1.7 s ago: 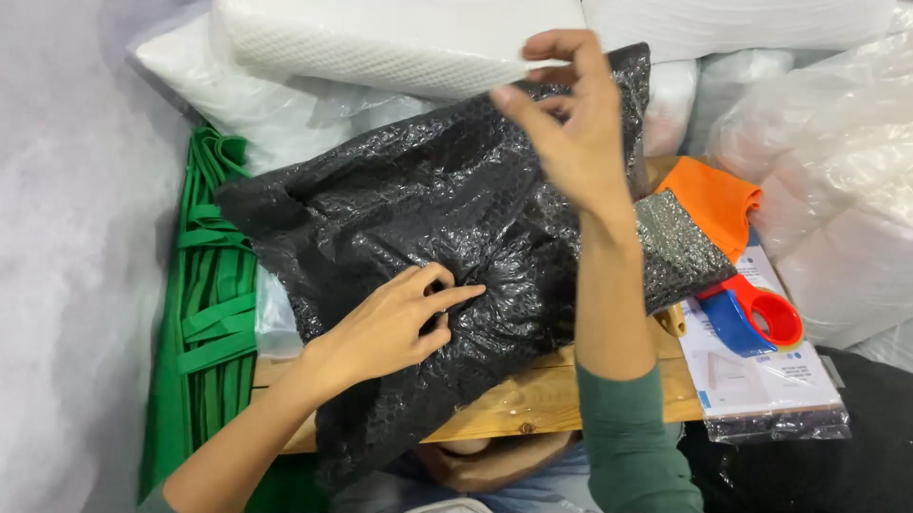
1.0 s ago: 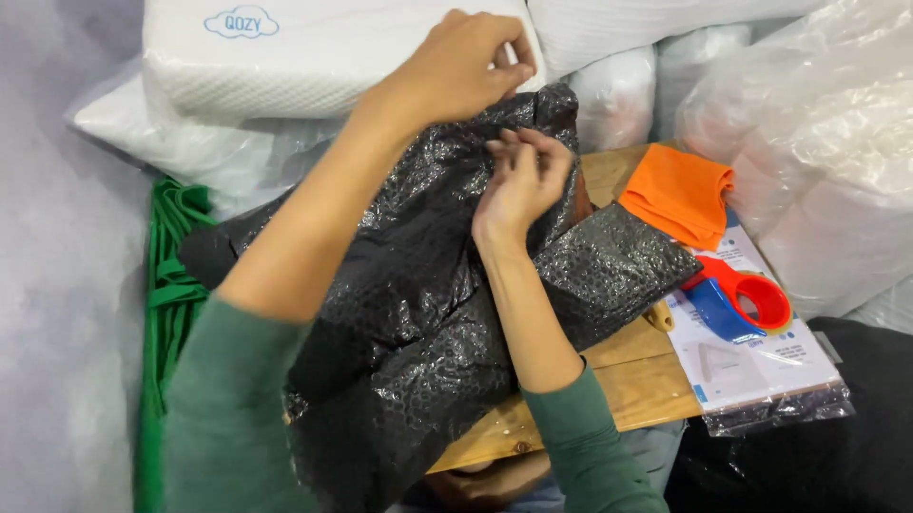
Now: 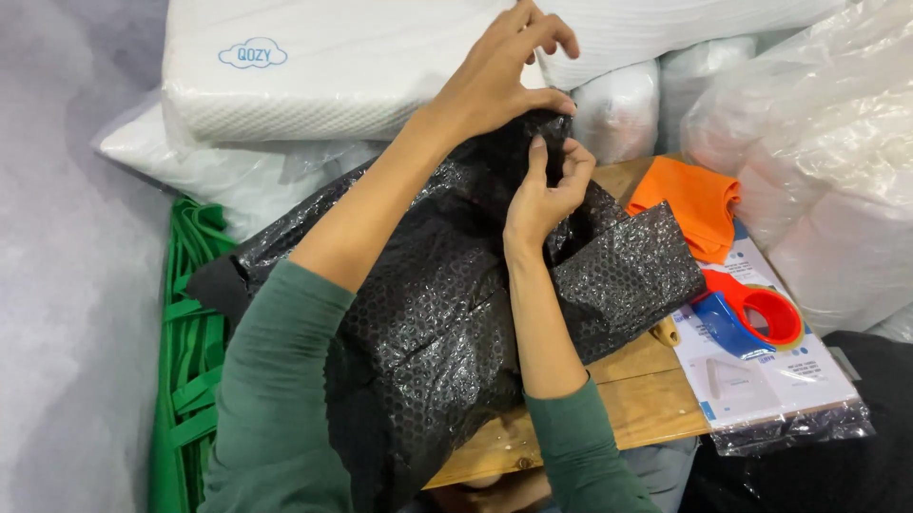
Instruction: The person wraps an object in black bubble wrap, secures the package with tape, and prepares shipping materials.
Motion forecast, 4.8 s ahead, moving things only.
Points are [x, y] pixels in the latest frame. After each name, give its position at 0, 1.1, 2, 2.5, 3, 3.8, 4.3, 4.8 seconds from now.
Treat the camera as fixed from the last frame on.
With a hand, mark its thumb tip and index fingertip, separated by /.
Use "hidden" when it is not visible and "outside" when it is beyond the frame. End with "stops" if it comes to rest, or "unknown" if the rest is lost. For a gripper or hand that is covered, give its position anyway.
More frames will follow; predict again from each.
black bubble wrap sheet: [442, 299] [442, 299] [436, 307] [430, 285] [428, 288] [444, 285] [433, 293] [428, 292]
small scrap of clear tape: hidden [530, 127] [509, 111] hidden hidden hidden hidden hidden
left hand: [579, 110]/[571, 59] [520, 123]/[512, 130] [509, 108]/[479, 113] [485, 375]/[465, 367] [598, 469]/[623, 452] [702, 365]/[726, 381] [678, 385]/[702, 394] [674, 352]/[693, 366]
right hand: [543, 141]/[558, 144] [519, 138]/[554, 133] [534, 147]/[563, 139] [531, 143]/[567, 128] [528, 149]/[535, 147] [524, 146]/[529, 140] [519, 149]/[526, 143] [512, 152]/[515, 152]

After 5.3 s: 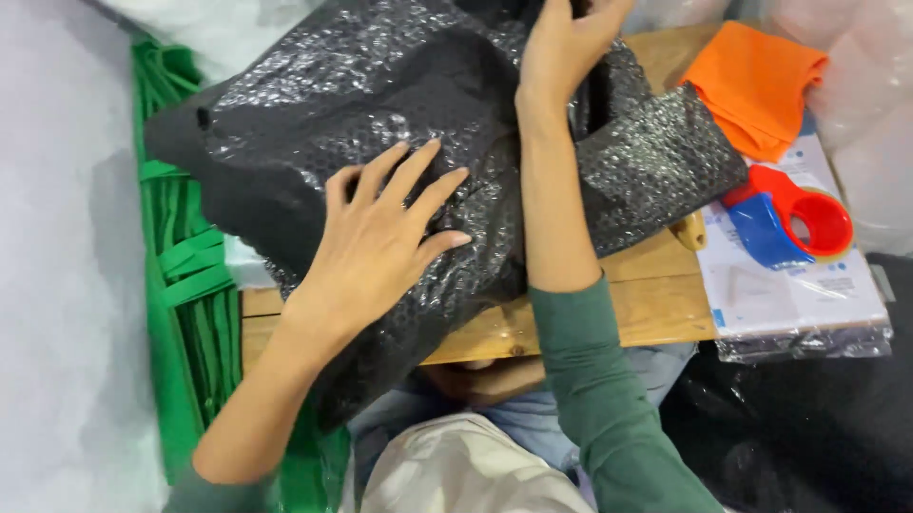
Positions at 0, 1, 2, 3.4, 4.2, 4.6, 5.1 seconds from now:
black bubble wrap sheet: [435, 171] [401, 169] [393, 175] [374, 173] [404, 163] [411, 140] [424, 137]
left hand: [456, 230]/[450, 173] [412, 213]/[407, 199] [303, 289]/[299, 260] outside outside outside outside

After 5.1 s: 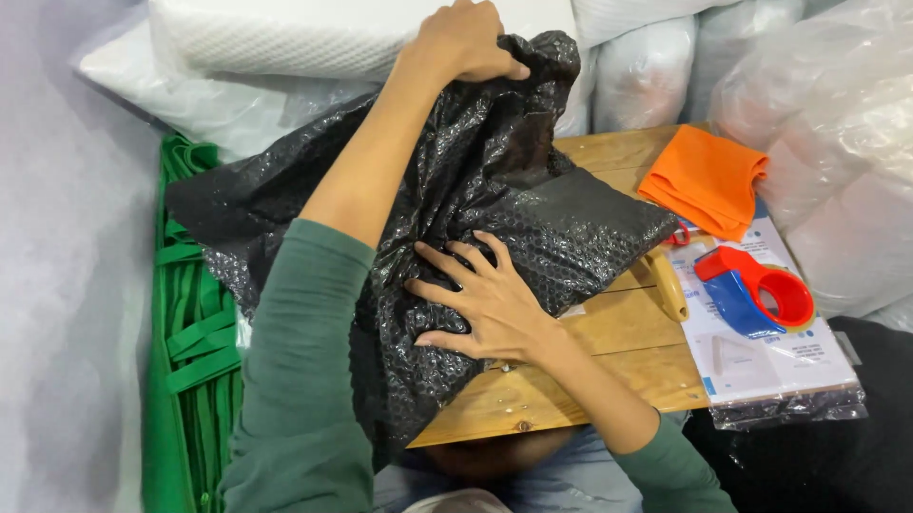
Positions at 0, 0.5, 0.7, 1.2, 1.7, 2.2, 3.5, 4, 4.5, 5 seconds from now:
black bubble wrap sheet: [435, 228] [428, 256] [435, 258] [433, 255] [434, 267] [435, 271] [439, 263] [443, 258] [433, 259] [416, 267]
left hand: [533, 67]/[486, 56] [560, 133]/[568, 129] [547, 153]/[538, 99] [438, 203]/[420, 103] [396, 213]/[375, 208] [416, 291]/[415, 286] [450, 351]/[417, 284] [450, 347]/[419, 280] [446, 345]/[424, 284] [438, 346]/[416, 288]
right hand: [417, 343]/[412, 287] [415, 344]/[410, 286] [416, 342]/[411, 284] [420, 341]/[411, 281] [414, 340]/[412, 283] [433, 319]/[447, 284] [588, 78]/[583, 59] [606, 112]/[615, 97] [483, 284]/[438, 251] [463, 273]/[464, 271]

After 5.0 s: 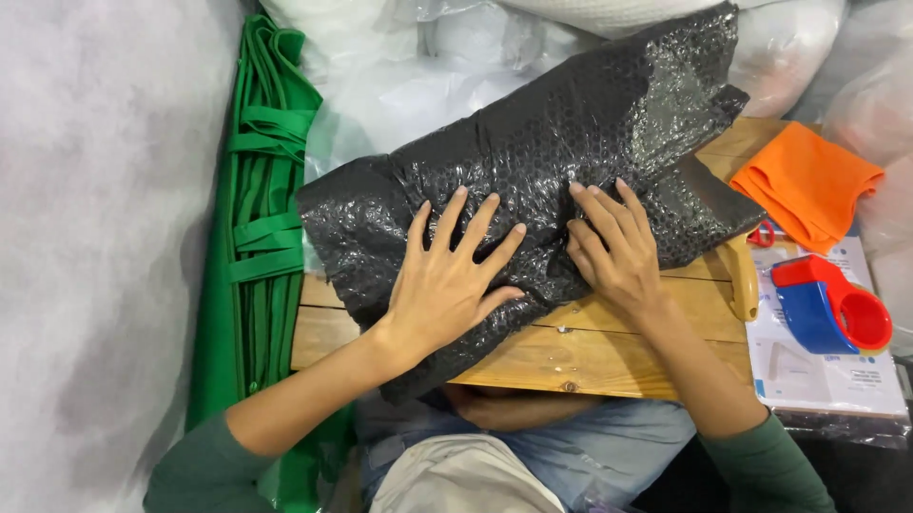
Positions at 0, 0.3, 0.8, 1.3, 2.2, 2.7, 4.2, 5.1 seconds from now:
black bubble wrap sheet: [521, 207] [525, 207] [524, 205] [515, 204] [509, 222] [521, 201] [516, 220] [520, 224]
left hand: [529, 292]/[521, 228] [515, 282]/[504, 224] [470, 270]/[476, 225] [295, 212]/[332, 193] [550, 235]/[549, 138] [543, 254]/[571, 189] [523, 265]/[526, 166] [567, 238]/[584, 157]
right hand: [567, 224]/[567, 222] [562, 220]/[567, 217] [569, 217]/[533, 190] [559, 213]/[528, 187] [550, 226]/[527, 192] [709, 11]/[743, 26] [527, 225]/[533, 158] [522, 260]/[544, 190]

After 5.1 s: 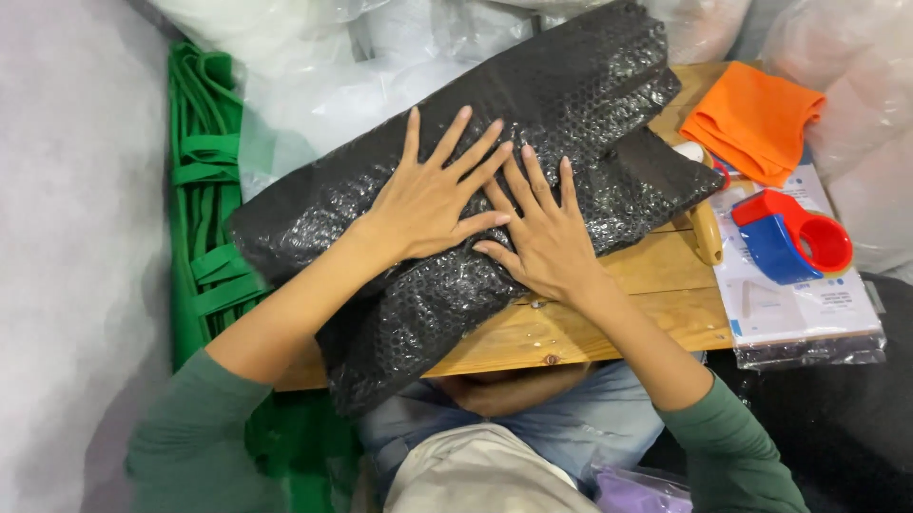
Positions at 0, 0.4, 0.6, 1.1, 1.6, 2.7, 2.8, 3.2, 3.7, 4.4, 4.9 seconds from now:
black bubble wrap sheet: [464, 207] [482, 200] [492, 187] [484, 187] stops
strip of clear tape: [874, 296] [874, 296] [874, 296] [874, 296] [880, 270] [887, 281] [888, 279] [886, 283] [887, 272] [879, 263] [879, 278]
left hand: [509, 213]/[513, 130] [497, 220]/[522, 165] stops
right hand: [473, 242]/[482, 169] [544, 247]/[555, 221] [788, 264]/[802, 266] [893, 286]/[867, 308] [897, 288]/[899, 292] [912, 298]/[907, 304] outside/[909, 304] outside/[910, 307] [870, 288]/[906, 302] [863, 281]/[892, 277] [877, 286]/[893, 297]

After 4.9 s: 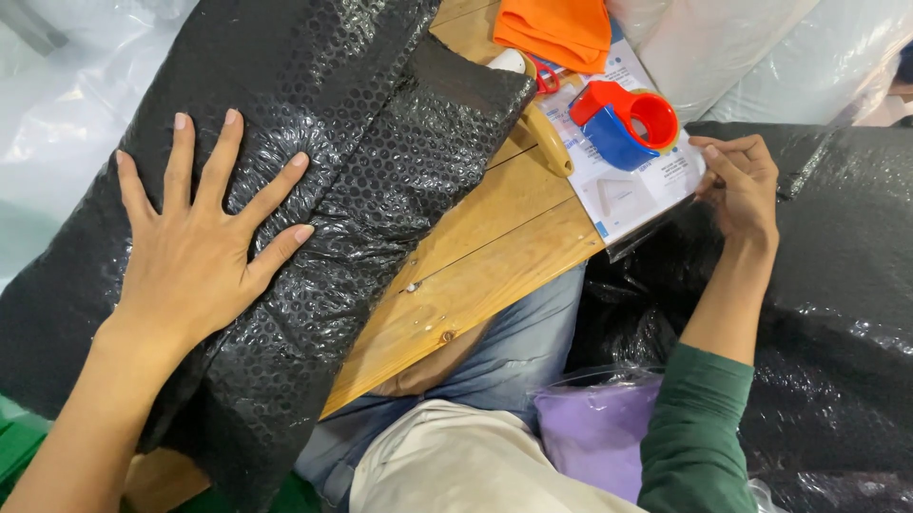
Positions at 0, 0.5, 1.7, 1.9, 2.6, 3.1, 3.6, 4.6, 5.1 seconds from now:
black bubble wrap sheet: [271, 208] [274, 206] [274, 210] [270, 211] [271, 245] [239, 258] [223, 266] [243, 241] [243, 238]
strip of clear tape: [706, 151] [706, 157] [732, 179] [737, 171] [374, 244] [305, 236] [292, 263] [323, 208] [315, 233]
left hand: [304, 235]/[302, 156] [306, 235]/[304, 156] [306, 236]/[306, 157] [306, 233]/[305, 154] [299, 228]/[300, 162] [236, 219]/[252, 196] [277, 258]/[264, 248] [256, 245]/[274, 214] [271, 251]/[281, 188]
right hand: [706, 148]/[720, 154] [720, 151]/[736, 153] [756, 176]/[764, 171] [768, 175]/[759, 163] [369, 247]/[348, 243] [316, 257]/[239, 194] [297, 274]/[239, 187] [348, 220]/[350, 229] [326, 235]/[338, 245]

